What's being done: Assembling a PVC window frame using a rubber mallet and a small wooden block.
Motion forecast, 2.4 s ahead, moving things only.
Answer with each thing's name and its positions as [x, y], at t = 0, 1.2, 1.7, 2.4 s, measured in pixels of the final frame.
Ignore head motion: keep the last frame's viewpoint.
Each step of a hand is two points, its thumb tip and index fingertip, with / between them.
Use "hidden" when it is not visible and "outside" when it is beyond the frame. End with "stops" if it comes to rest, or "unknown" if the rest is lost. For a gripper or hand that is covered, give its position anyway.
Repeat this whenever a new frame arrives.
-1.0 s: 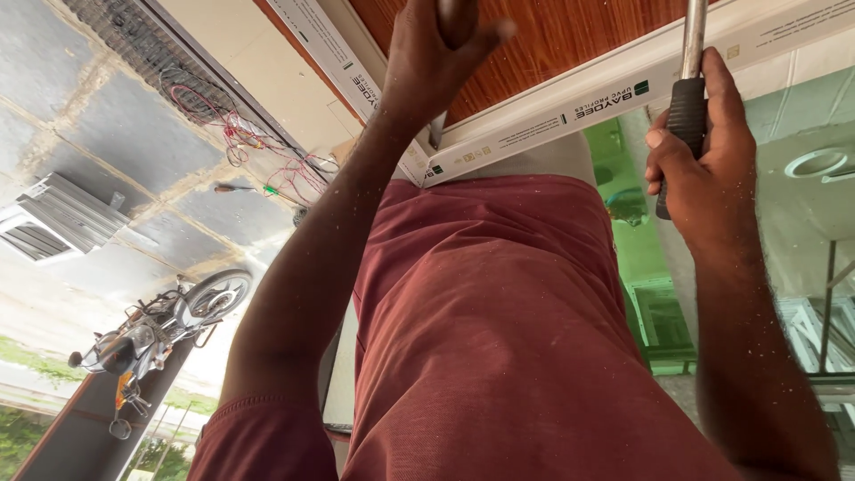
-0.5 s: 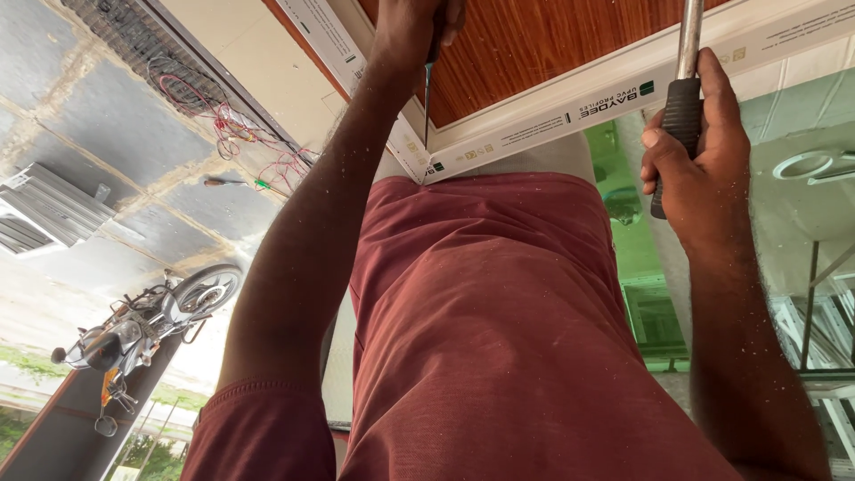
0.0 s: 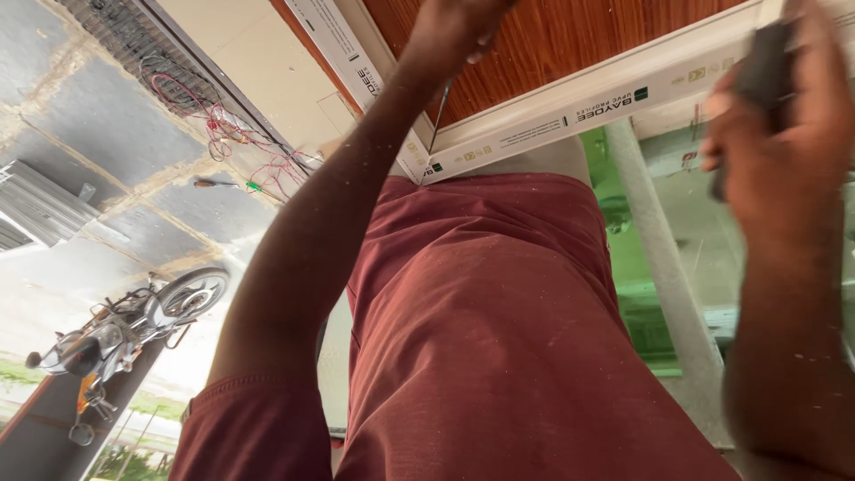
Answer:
mallet with metal shaft and black grip: [764, 64] [685, 45] [742, 36] [704, 35]
wooden-handled chisel: [446, 88] [424, 93] [439, 101] outside
left hand: [501, 1]/[503, 14] outside/[443, 10] [471, 10]/outside outside
right hand: [708, 102]/[773, 4] [650, 90]/outside [697, 81]/outside [672, 89]/outside

